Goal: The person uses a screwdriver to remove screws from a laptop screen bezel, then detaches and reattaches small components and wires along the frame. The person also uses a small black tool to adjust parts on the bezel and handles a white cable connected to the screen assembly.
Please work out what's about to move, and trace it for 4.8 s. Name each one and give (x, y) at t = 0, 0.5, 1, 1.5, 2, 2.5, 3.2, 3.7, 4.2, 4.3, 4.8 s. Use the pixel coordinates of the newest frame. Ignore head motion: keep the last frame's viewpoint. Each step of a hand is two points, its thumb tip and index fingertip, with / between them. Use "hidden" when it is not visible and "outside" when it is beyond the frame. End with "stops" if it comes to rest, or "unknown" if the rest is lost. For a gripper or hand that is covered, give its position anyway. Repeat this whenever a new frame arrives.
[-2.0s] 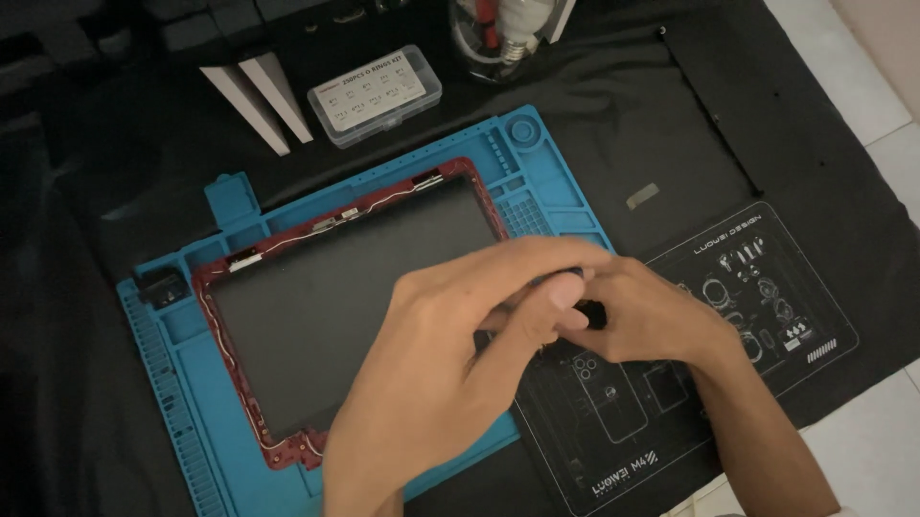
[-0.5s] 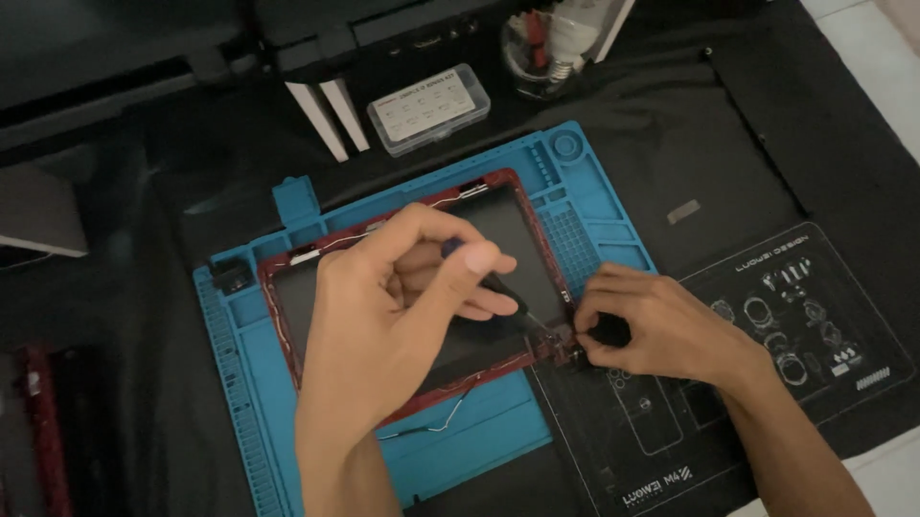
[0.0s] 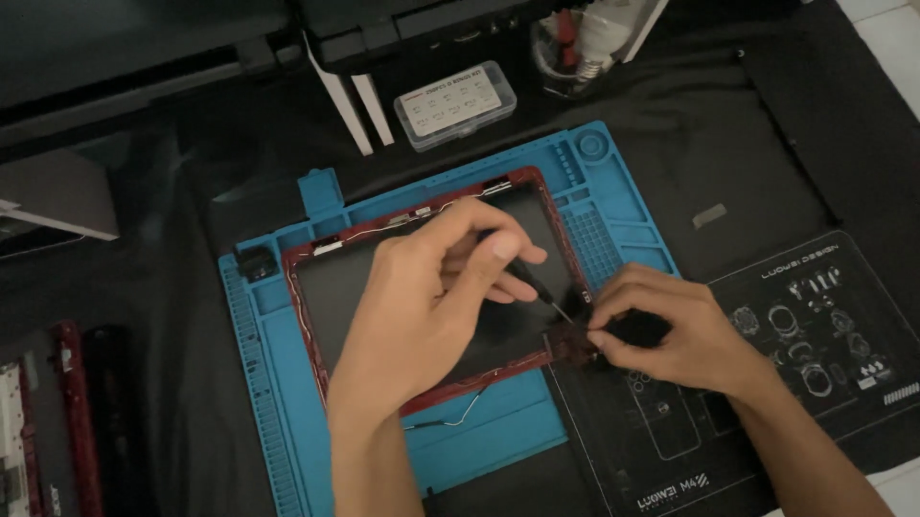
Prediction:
black screwdriver with blue cap: (528, 277) (548, 261) (574, 262) (587, 264) (588, 260) (591, 262) hidden hidden hidden hidden hidden
left hand: (506, 230)/(522, 241) (538, 228)/(540, 234) (579, 240)/(576, 232) (596, 248)/(587, 236) (620, 260)/(606, 250) (625, 265)/(610, 263) (636, 272)/(615, 258) (685, 322)/(695, 300) (710, 285)/(700, 279) (716, 286)/(721, 280) (694, 296)/(707, 288)
right hand: (594, 345)/(595, 330) (605, 347)/(595, 290) (602, 346)/(597, 303) (604, 346)/(600, 303) (603, 345)/(594, 296) (603, 346)/(594, 295) (602, 348)/(593, 294) (612, 337)/(611, 313) (606, 331)/(601, 300) (610, 336)/(600, 311) (605, 337)/(589, 299)

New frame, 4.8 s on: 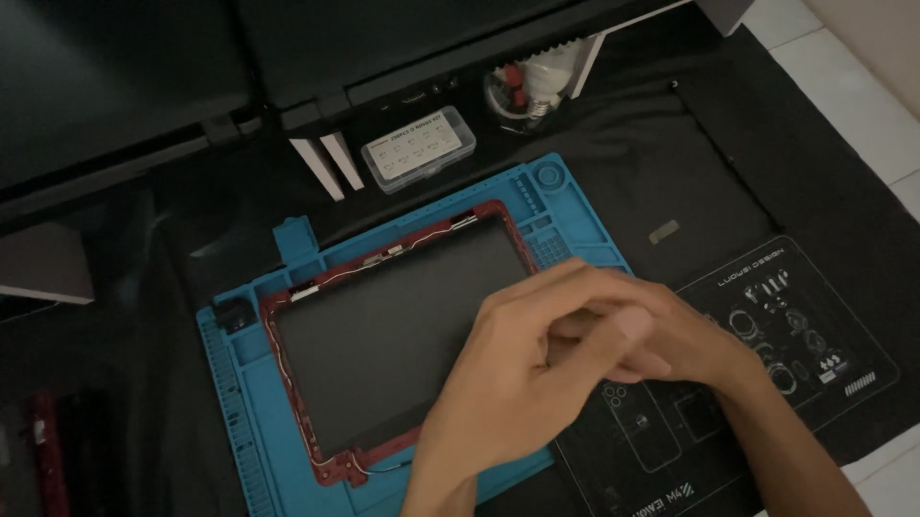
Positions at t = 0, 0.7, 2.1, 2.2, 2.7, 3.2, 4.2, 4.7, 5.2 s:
black screwdriver with blue cap: hidden (630, 325) (612, 320) (613, 324) (601, 312) (575, 300) (522, 289) (466, 285) (283, 320)
left hand: (637, 311)/(652, 302) (637, 322)/(645, 320) (620, 332)/(630, 305) (614, 322)/(633, 306) (616, 331)/(622, 310) (589, 307)/(599, 299) (507, 265)/(529, 265) (443, 255)/(468, 250) (206, 320)/(259, 295)
right hand: (585, 354)/(567, 318) (585, 352)/(571, 309) (575, 360)/(570, 313) (580, 358)/(569, 310) (583, 361)/(567, 309) (587, 342)/(569, 315) (581, 388)/(575, 342) (595, 409)/(575, 374) (594, 387)/(568, 361)

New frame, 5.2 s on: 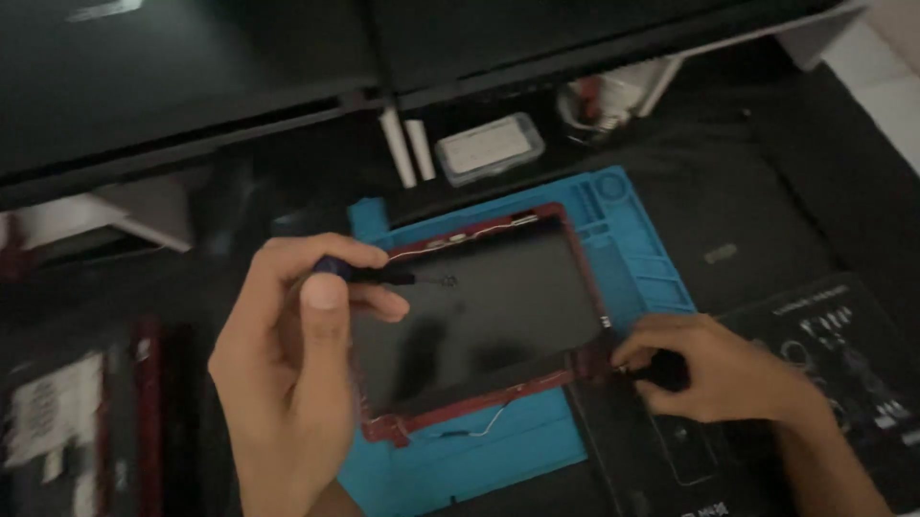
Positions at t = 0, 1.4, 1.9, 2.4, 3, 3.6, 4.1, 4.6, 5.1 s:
black screwdriver with blue cap: (377, 276) (367, 434) (336, 436) (315, 392) stops
small black laptop hinge: (611, 360) (573, 332) (508, 359) (377, 408) (401, 367) (405, 370) (401, 373) (405, 375) (250, 301)
left hand: (326, 261)/(361, 250) (370, 471)/(339, 451) (343, 468)/(335, 464) (352, 429)/(337, 414) (404, 398)/(398, 387) (402, 392)/(396, 377) (393, 383)/(385, 364) (393, 387)/(389, 377) (267, 318)/(264, 302)
right hand: (638, 393)/(613, 365) (606, 329)/(594, 320) (534, 362)/(516, 350) (409, 399)/(395, 392) (416, 385)/(413, 329) (414, 391)/(399, 340) (421, 380)/(412, 354) (422, 384)/(419, 363) (414, 390)/(403, 369)

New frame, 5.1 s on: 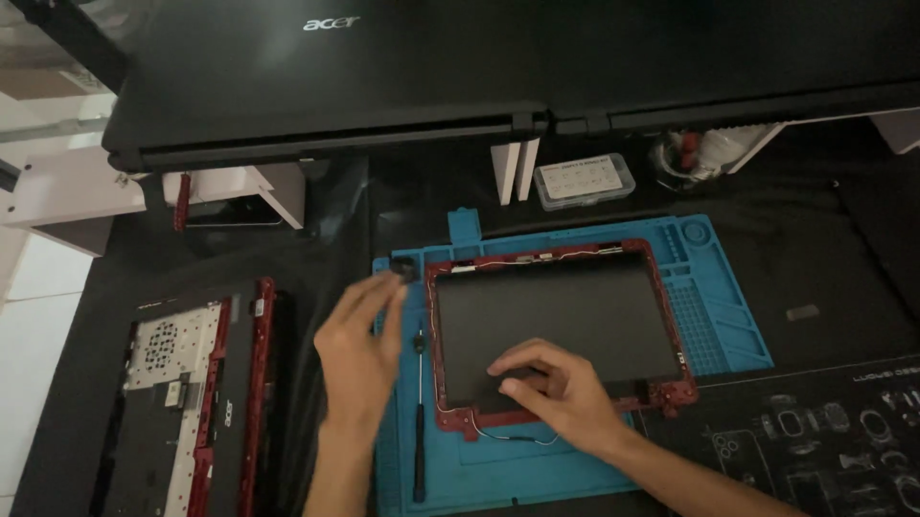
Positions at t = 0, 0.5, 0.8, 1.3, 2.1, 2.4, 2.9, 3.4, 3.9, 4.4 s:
thin white cable: (460, 409) (461, 411) (461, 409) (463, 406) (477, 399) (479, 398) (478, 395) (471, 391) (470, 392) (467, 411)
left hand: (403, 295)/(402, 281) (397, 283)/(392, 265) (399, 284)/(398, 270) (406, 286)/(407, 275) (476, 417)/(474, 407) (474, 404)/(472, 405) (467, 399)/(462, 401) (458, 391)/(453, 396) (442, 408)/(447, 393) (442, 388)/(446, 371)
right hand: (507, 390)/(498, 369) (488, 452)/(488, 424) (490, 444)/(490, 428) (492, 426)/(493, 418) (492, 405)/(499, 398) (493, 407)/(498, 400) (496, 411)/(495, 400) (496, 407)/(492, 394) (510, 401)/(510, 399) (512, 443)/(513, 443)

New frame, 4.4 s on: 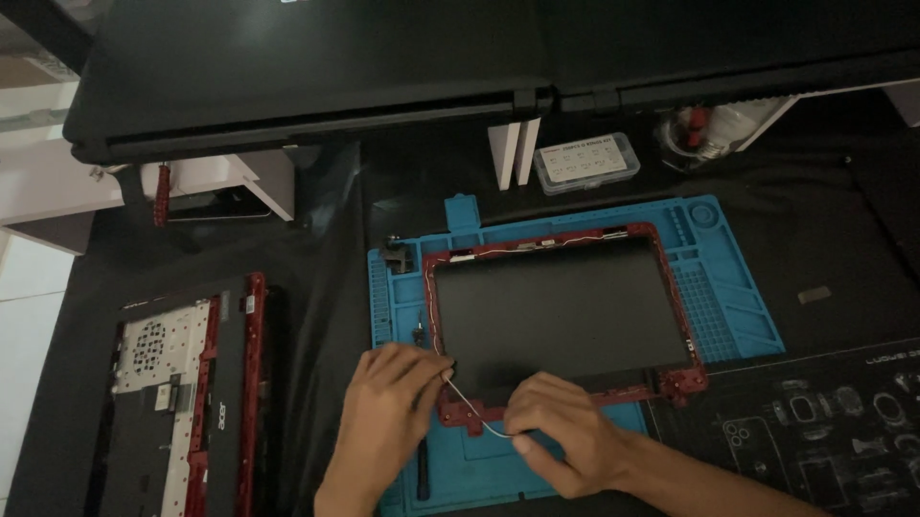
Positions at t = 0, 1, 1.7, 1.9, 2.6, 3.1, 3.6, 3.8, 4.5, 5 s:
thin white cable: (469, 406) (465, 410) (455, 403) (447, 396) (459, 393) (457, 388) (449, 384) (426, 382) (453, 379) (449, 373)
left hand: (442, 383)/(446, 365) (441, 364)/(447, 348) (452, 365)/(456, 346) (442, 358)/(444, 341) (426, 324)/(422, 308) (427, 310)/(426, 299) (433, 299)/(431, 293) (430, 298)/(432, 289) (419, 288)/(420, 282) (401, 284)/(399, 282)
right hand: (516, 438)/(516, 439) (514, 462)/(515, 461) (501, 461)/(503, 455) (501, 459)/(503, 456) (507, 481)/(511, 475) (510, 474)/(516, 469) (503, 468)/(506, 462) (499, 440)/(501, 433) (503, 415)/(499, 405) (507, 411)/(502, 407)

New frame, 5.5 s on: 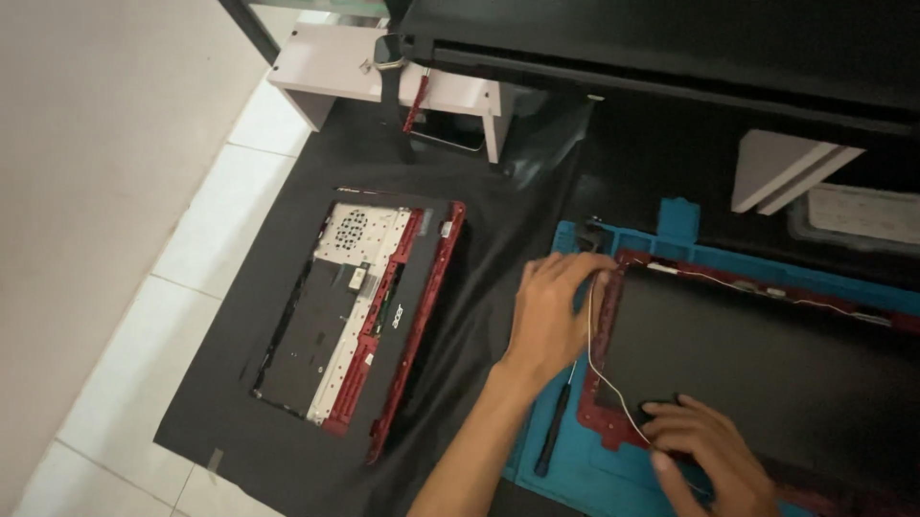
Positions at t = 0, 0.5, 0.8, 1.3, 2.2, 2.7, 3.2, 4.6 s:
thin white cable: (602, 376) (544, 412) (558, 424) (560, 432) (655, 251) (653, 247) (654, 262) (597, 239)
left hand: (604, 272)/(607, 262) (586, 273)/(585, 262) (601, 277)/(597, 274) (613, 273)/(604, 269) (645, 232)/(635, 237) (646, 225)/(640, 230) (643, 258)/(638, 261) (593, 233)/(568, 245)
right hand: (655, 445)/(653, 449) (647, 372)/(650, 333) (635, 328)/(643, 266) (631, 327)/(643, 263) (642, 337)/(656, 273) (644, 339)/(653, 274) (649, 338)/(660, 271) (730, 295)/(727, 284)

